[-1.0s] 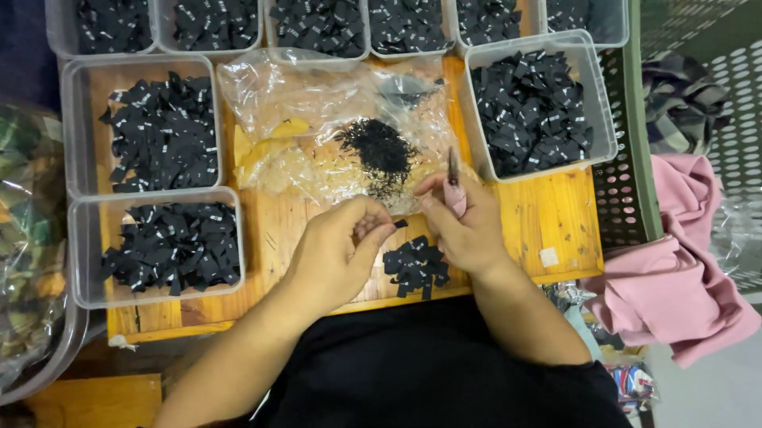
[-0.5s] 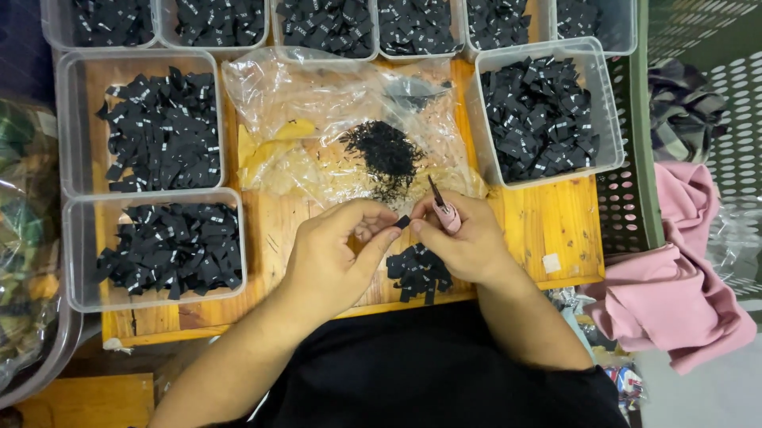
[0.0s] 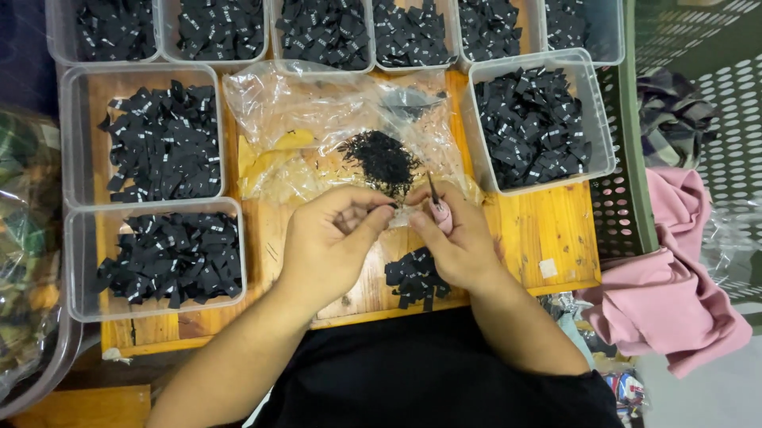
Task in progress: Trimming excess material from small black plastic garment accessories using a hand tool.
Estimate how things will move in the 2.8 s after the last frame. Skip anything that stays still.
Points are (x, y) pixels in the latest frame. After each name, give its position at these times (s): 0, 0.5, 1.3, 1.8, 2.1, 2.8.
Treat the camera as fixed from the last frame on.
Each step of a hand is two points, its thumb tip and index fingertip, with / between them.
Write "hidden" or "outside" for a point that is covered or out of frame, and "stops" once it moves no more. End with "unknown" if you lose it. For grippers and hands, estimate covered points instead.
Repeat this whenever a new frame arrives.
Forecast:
pink-handled thread snips: (439, 209) (405, 223) (404, 229) stops
small black garment tag: (393, 206) (368, 201) (378, 215) stops
left hand: (387, 210)/(392, 199) (362, 203)/(364, 196) (371, 217)/(371, 208) (373, 219)/(374, 212) stops
right hand: (412, 209)/(406, 198) (404, 230)/(401, 222) (400, 236)/(398, 227) (399, 239)/(397, 228) (401, 237)/(398, 231) (401, 238)/(404, 234)

